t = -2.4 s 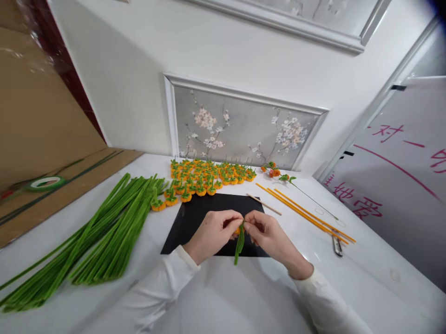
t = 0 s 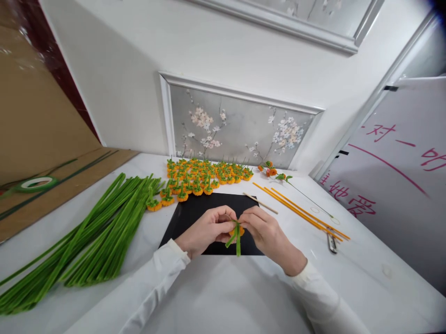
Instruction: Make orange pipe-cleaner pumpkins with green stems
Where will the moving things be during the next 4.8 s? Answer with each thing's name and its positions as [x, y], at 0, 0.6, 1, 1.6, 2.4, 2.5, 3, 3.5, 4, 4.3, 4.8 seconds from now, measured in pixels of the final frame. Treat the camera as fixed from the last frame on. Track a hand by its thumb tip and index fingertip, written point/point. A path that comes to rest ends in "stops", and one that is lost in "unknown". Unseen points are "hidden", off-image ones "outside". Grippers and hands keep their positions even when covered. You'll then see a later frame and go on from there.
orange pipe-cleaner pumpkin with green stem: [237, 231] [234, 220] [233, 223] [237, 224] [237, 218] [237, 218] [236, 220] [233, 234] [230, 239] [233, 225] [237, 228]
left hand: [242, 224]/[236, 224] [233, 216]/[230, 219] [235, 217]/[231, 223] [240, 220]/[234, 225] [237, 218]/[234, 223] [237, 218]/[234, 223] [239, 218]/[233, 224] [236, 225]/[234, 227] [237, 231]/[234, 234] [235, 218]/[236, 221] [237, 220]/[239, 225]
right hand: [246, 222]/[237, 224] [236, 229]/[240, 226] [239, 229]/[237, 223] [241, 222]/[238, 223] [236, 222]/[240, 222] [235, 223]/[239, 223] [240, 221]/[239, 223] [242, 230]/[238, 236] [242, 233]/[234, 237] [248, 217]/[244, 220] [244, 222]/[242, 232]

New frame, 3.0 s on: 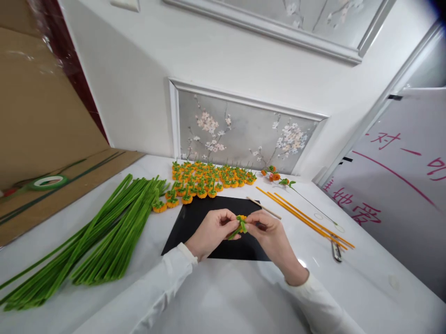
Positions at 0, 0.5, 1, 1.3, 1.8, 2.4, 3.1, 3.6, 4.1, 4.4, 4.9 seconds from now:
orange pipe-cleaner pumpkin with green stem: [241, 224] [238, 237] [236, 242] [238, 228] [242, 232] [243, 226] [241, 235] [243, 233] [240, 218] stops
left hand: [244, 221]/[238, 227] [242, 228]/[239, 230] [243, 234]/[239, 237] [241, 221]/[241, 224] [243, 223]/[244, 228] [245, 220]/[245, 222] [247, 228]/[245, 229] [245, 225]/[242, 223] [242, 214]/[235, 213] [242, 217]/[241, 215] [241, 219]/[240, 220]
right hand: [245, 225]/[244, 226] [247, 233]/[242, 240] [247, 237]/[238, 240] [253, 220]/[249, 223] [249, 225]/[247, 235] [249, 220]/[247, 225] [250, 227]/[244, 234] [252, 224]/[244, 228] [246, 224]/[247, 229] [238, 228]/[241, 241] [241, 226]/[245, 237]

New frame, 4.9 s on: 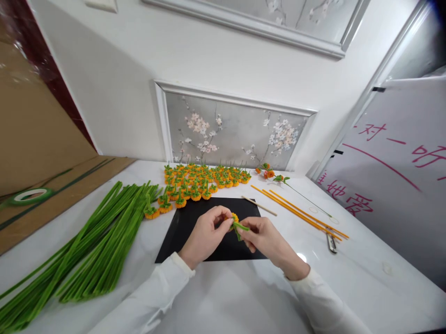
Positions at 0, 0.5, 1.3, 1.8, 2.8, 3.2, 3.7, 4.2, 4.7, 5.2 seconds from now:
orange pipe-cleaner pumpkin with green stem: [234, 222] [236, 223] [234, 224] [234, 228] [234, 234] [234, 236] [236, 218] [239, 226] [240, 223] [244, 223]
left hand: [234, 220]/[234, 221] [237, 221]/[234, 224] [237, 221]/[233, 225] [239, 224]/[232, 227] [239, 226]/[233, 228] [239, 228]/[233, 230] [237, 216]/[231, 218] [242, 219]/[237, 222] [241, 217]/[242, 215] [241, 228]/[246, 227]
right hand: [235, 228]/[240, 238] [242, 225]/[243, 229] [239, 225]/[240, 226] [241, 231]/[242, 236] [243, 231]/[236, 229] [243, 237]/[233, 237] [246, 215]/[245, 223] [248, 223]/[241, 227] [247, 219]/[247, 219] [245, 220]/[248, 222]

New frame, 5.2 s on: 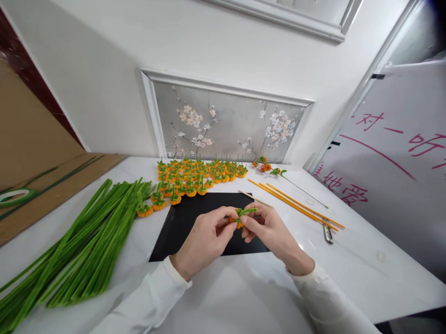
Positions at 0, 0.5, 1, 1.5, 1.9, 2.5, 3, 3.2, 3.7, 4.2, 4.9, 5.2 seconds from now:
orange pipe-cleaner pumpkin with green stem: [238, 219] [240, 223] [239, 227] [237, 222] [238, 216] [237, 217] [234, 224] [233, 226] [232, 219] [232, 220] stops
left hand: [236, 224]/[241, 223] [237, 226]/[245, 231] [236, 222]/[238, 227] [234, 221]/[236, 228] [238, 223]/[240, 209] [234, 217]/[238, 215] [234, 220]/[229, 211] [234, 221]/[230, 212] [238, 222]/[238, 216] [236, 221]/[240, 214] [231, 220]/[235, 217] [232, 221]/[236, 218]
right hand: [240, 216]/[243, 218] [241, 221]/[245, 223] [241, 226]/[243, 227] [237, 224]/[244, 224] [244, 216]/[247, 221] [249, 209]/[249, 214] [245, 220]/[235, 220] [246, 219]/[236, 222] [247, 219]/[240, 221] [246, 222]/[240, 224] [240, 227]/[236, 224] [234, 227]/[239, 223]

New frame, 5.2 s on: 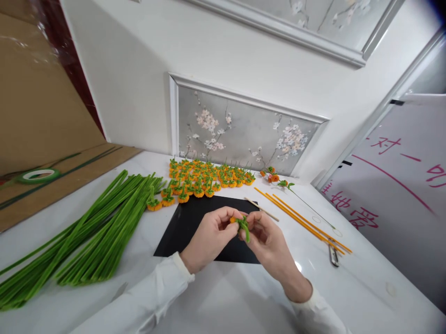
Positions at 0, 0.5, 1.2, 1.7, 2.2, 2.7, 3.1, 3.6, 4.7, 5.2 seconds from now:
orange pipe-cleaner pumpkin with green stem: [238, 224] [241, 220] [241, 219] [242, 222] [241, 221] [239, 223] [237, 227] [235, 234] [237, 246] [235, 214]
left hand: [241, 224]/[245, 222] [244, 229]/[248, 213] [244, 222]/[247, 213] [244, 221]/[244, 211] [241, 213]/[243, 215] [243, 228]/[247, 215] [239, 232]/[249, 222] [238, 240]/[242, 246] [243, 251]/[246, 237] [236, 215]/[238, 208]
right hand: [243, 231]/[248, 228] [252, 226]/[255, 217] [254, 224]/[247, 226] [257, 219]/[253, 218] [250, 223]/[247, 221] [251, 227]/[243, 224] [249, 228]/[242, 223] [246, 234]/[238, 237] [244, 235]/[238, 243] [244, 216]/[239, 214]

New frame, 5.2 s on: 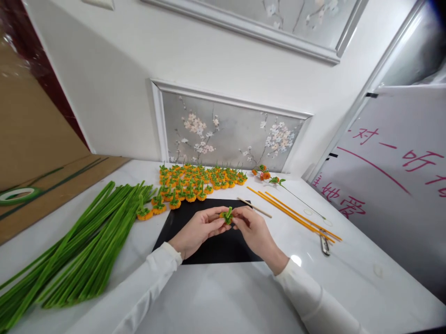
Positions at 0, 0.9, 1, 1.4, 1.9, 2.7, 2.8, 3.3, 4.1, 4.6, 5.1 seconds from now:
orange pipe-cleaner pumpkin with green stem: [226, 217] [222, 205] [223, 206] [222, 203] [226, 211] [226, 212] [226, 212] [223, 210] [223, 213] [227, 213] [227, 213]
left hand: [227, 218]/[229, 210] [224, 208]/[225, 202] [224, 209]/[223, 203] [224, 207]/[221, 203] [228, 208]/[226, 207] [229, 205]/[227, 209] [229, 205]/[227, 210] [221, 198]/[222, 205] [227, 204]/[223, 210] [230, 206]/[225, 212] [227, 204]/[224, 209]
right hand: [236, 218]/[231, 217] [229, 204]/[227, 205] [230, 203]/[228, 203] [226, 207]/[225, 209] [235, 208]/[229, 212] [235, 210]/[231, 214] [235, 210]/[232, 214] [233, 207]/[229, 209] [231, 210]/[228, 212] [230, 211]/[232, 216] [235, 207]/[235, 212]

